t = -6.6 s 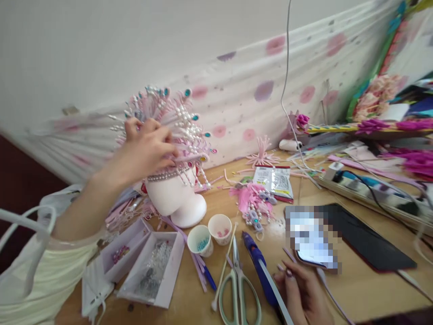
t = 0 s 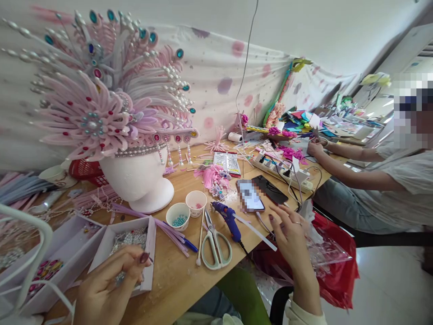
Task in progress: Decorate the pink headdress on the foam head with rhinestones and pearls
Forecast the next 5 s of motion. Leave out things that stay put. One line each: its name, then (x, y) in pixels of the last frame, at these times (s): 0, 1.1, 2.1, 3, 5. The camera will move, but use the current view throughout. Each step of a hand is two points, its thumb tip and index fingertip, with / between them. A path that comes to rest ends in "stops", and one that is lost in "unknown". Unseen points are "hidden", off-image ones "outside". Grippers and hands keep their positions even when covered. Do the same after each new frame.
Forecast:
right hand: (273, 218)/(267, 214) (246, 205)/(258, 198) (258, 206)/(253, 202) (253, 205)/(245, 201) (267, 195)/(262, 194)

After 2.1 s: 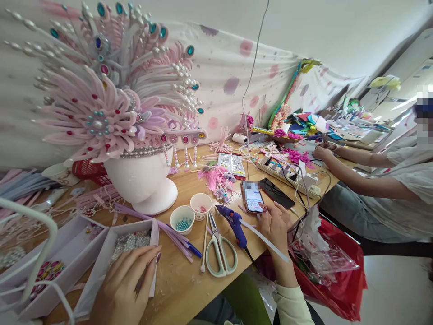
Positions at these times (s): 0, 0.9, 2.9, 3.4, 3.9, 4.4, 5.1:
left hand: (152, 261)/(160, 251) (158, 255)/(163, 253) (150, 263)/(161, 255) (134, 267)/(143, 268) (116, 276)/(106, 312) (127, 268)/(138, 260) (26, 285)/(42, 256)
right hand: (264, 210)/(259, 205) (258, 208)/(250, 204) (274, 199)/(268, 198) (266, 194)/(263, 189) (262, 191)/(261, 189) (271, 265)/(261, 278) (117, 296)/(109, 304)

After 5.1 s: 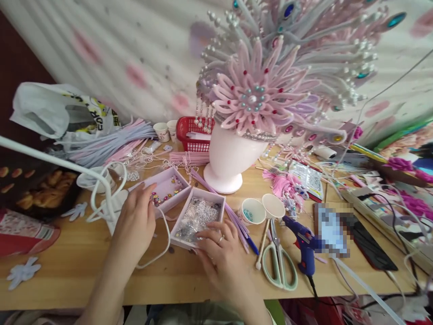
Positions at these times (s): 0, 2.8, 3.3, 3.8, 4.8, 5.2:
lilac box of pearls: (199, 219) (207, 225) stops
lilac box of colored rhinestones: (161, 191) (161, 201) stops
small clear plastic bag: (201, 215) (201, 215) (207, 222) (180, 171) hidden hidden
left hand: (151, 203)/(156, 188) (164, 192)/(175, 199) (203, 217)/(212, 223) (174, 179)/(179, 179) (217, 159)/(215, 161) (188, 129)/(185, 130)

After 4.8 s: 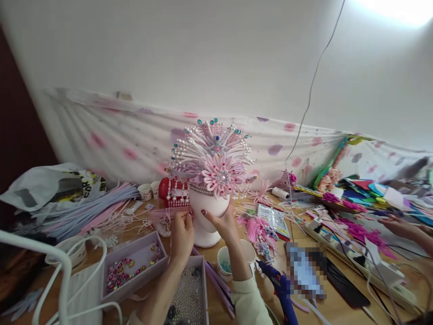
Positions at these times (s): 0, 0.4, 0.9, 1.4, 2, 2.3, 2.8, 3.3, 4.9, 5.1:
gold oval rhinestone: hidden (166, 192) (175, 177) (173, 176) (171, 175) (171, 176) (176, 175) (172, 175) (169, 170) (169, 170)
left hand: (191, 211)/(190, 212) (167, 192)/(165, 191) (175, 176)/(175, 174) (180, 177)/(169, 169) (177, 177)/(171, 169) (177, 178)/(171, 173) (174, 179)/(176, 180) (172, 172)/(172, 172) unknown
right hand: (203, 208)/(222, 192) (209, 209)/(225, 195) (211, 211)/(225, 197) (212, 209)/(226, 195) (212, 209)/(226, 196) (213, 210)/(226, 196) (213, 210)/(226, 196) (212, 210)/(224, 196) outside outside

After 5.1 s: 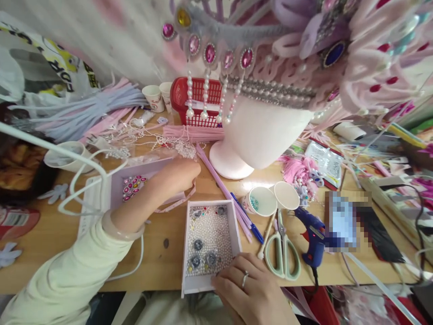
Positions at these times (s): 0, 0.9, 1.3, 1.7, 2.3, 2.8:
small teal rhinestone: hidden (167, 186) (175, 218) (155, 215) hidden hidden
left hand: (187, 183)/(189, 187) (162, 187)/(168, 185) (172, 215)/(175, 216) (148, 213)/(151, 215) (135, 186)/(141, 185) (136, 187)/(148, 188)
right hand: (221, 284)/(214, 288) (243, 272)/(247, 294) (237, 255)/(237, 269) (208, 245)/(212, 253) (205, 222)/(200, 226) (213, 220)/(207, 218)

